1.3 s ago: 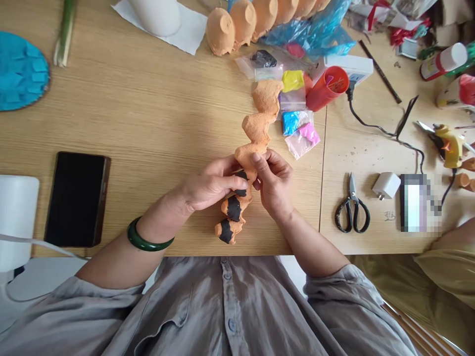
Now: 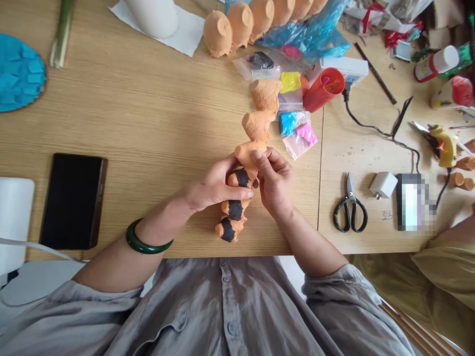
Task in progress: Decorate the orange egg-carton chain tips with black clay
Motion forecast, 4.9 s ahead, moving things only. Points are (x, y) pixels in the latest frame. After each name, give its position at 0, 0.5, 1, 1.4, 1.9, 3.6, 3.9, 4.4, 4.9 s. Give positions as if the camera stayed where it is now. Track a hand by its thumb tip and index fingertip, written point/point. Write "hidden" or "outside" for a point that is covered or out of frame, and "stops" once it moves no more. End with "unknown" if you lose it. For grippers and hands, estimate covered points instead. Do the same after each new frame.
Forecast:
orange egg-carton strip with black clay bands: (247, 164) (248, 164) (248, 165) (252, 163) (249, 163) (239, 137) (233, 137) (237, 141) (236, 148)
left hand: (257, 193)/(253, 172) (250, 181)/(252, 171) (256, 190)/(255, 170) (248, 174)/(256, 168) (254, 181)/(253, 169) (246, 164)/(242, 151) (243, 158)/(237, 143) (237, 157)/(240, 150) (240, 163)/(241, 158)
right hand: (252, 145)/(256, 167) (252, 144)/(258, 169) (254, 145)/(259, 168) (258, 142)/(259, 165) (251, 146)/(255, 168) (262, 130)/(255, 151) (249, 141)/(253, 163) (242, 160)/(246, 165) (238, 169)/(247, 170)

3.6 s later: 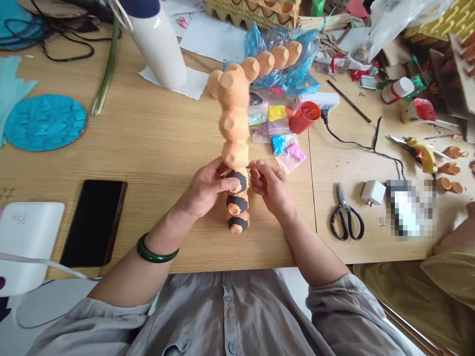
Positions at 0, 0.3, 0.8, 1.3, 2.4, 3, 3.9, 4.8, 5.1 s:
orange egg-carton strip with black clay bands: (236, 158) (231, 159) (235, 161) (235, 167) (232, 168) (235, 165) (244, 163) (233, 171) (232, 170)
left hand: (243, 180)/(240, 169) (240, 175)/(235, 163) (235, 174)/(237, 168) (238, 179)/(239, 175) (239, 183)/(242, 169) (236, 174)/(240, 171) (239, 171)/(245, 170) unknown
right hand: (254, 152)/(250, 169) (244, 161)/(250, 179) (239, 176)/(244, 180) (236, 183)/(244, 185) (236, 177)/(247, 188) (240, 173)/(249, 184) (248, 169)/(255, 179) (235, 178)/(250, 190) (233, 176)/(247, 188)

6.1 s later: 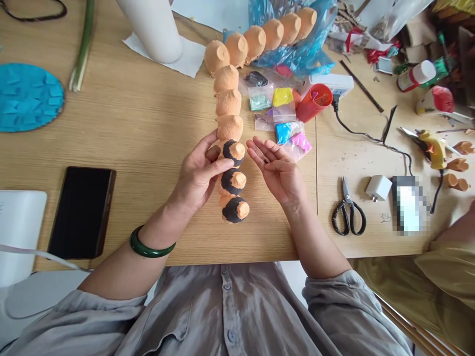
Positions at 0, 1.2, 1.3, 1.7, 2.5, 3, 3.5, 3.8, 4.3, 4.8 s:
orange egg-carton strip with black clay bands: (231, 138) (229, 147) (229, 148) (221, 147) stops
small piece of black clay: hidden (265, 150) (267, 150) (266, 154) (253, 160) (246, 166) (246, 166) (240, 168) (246, 166) (245, 166)
left hand: (238, 159)/(228, 127) (240, 166)/(227, 149) (240, 167)/(228, 150) (232, 165)/(219, 140) (231, 154)/(232, 141) (250, 169)/(245, 171) (250, 170)/(245, 169) (249, 168)/(247, 170) (248, 168)/(247, 171) (245, 167)/(247, 173)
right hand: (263, 167)/(267, 145) (265, 150)/(265, 146) (267, 154)/(268, 146) (262, 154)/(261, 148) (255, 149)/(251, 158) (242, 156)/(251, 178) stops

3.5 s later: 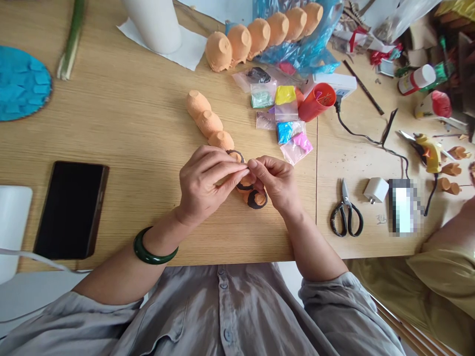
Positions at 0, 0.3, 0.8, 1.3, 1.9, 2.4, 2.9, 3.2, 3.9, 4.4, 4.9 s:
small piece of black clay: (247, 165) (241, 167) (247, 165) (246, 166) (250, 159) (249, 163) (244, 163) (237, 156) (224, 149) (226, 151) (242, 157)
left hand: (251, 169)/(246, 168) (250, 168)/(247, 169) (249, 168)/(247, 170) (246, 167)/(248, 172) (234, 146)/(231, 150) (252, 167)/(248, 171) (247, 164)/(245, 171) (238, 154)/(237, 161) (226, 143)/(224, 152) (224, 144)/(224, 153) (246, 157)/(242, 164)
right hand: (245, 155)/(252, 179) (245, 156)/(250, 177) (245, 154)/(251, 179) (244, 156)/(250, 179) (255, 148)/(251, 159) (253, 150)/(247, 159) (243, 158)/(240, 161) (254, 153)/(251, 159) (254, 150)/(253, 154) (256, 150)/(257, 151) (240, 166)/(239, 158)

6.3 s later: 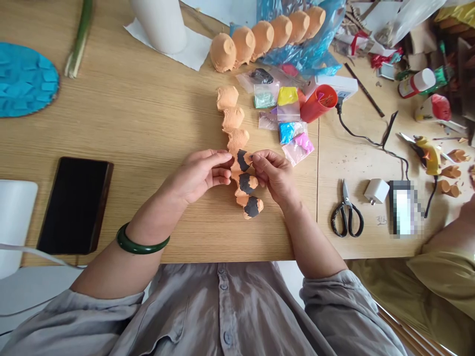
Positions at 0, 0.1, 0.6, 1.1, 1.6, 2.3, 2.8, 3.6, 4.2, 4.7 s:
left hand: (230, 155)/(230, 159) (234, 155)/(231, 162) (256, 161)/(231, 169) (252, 160)/(235, 169) (247, 156)/(233, 165) (246, 163)/(231, 167) (251, 170)/(242, 167) (248, 171)/(234, 172) (244, 160)/(228, 169) (251, 174)/(241, 167)
right hand: (251, 149)/(252, 162) (251, 150)/(252, 163) (252, 157)/(249, 161) (251, 163)/(243, 158) (255, 165)/(237, 156) (252, 146)/(255, 172) (251, 146)/(256, 172) (250, 151)/(246, 166) (244, 152)/(248, 170) (252, 143)/(256, 169)

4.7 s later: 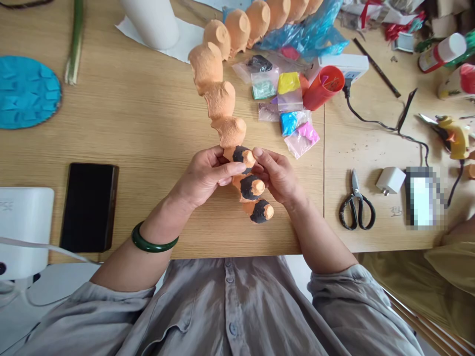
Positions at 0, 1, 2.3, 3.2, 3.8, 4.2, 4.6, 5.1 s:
left hand: (250, 170)/(240, 164) (258, 174)/(244, 160) (241, 161)/(236, 164) (245, 159)/(238, 159) (245, 159)/(229, 164) (246, 159)/(237, 157) (247, 163)/(239, 159) (248, 164)/(238, 157)
right hand: (249, 137)/(257, 165) (251, 141)/(255, 162) (242, 153)/(247, 161) unknown

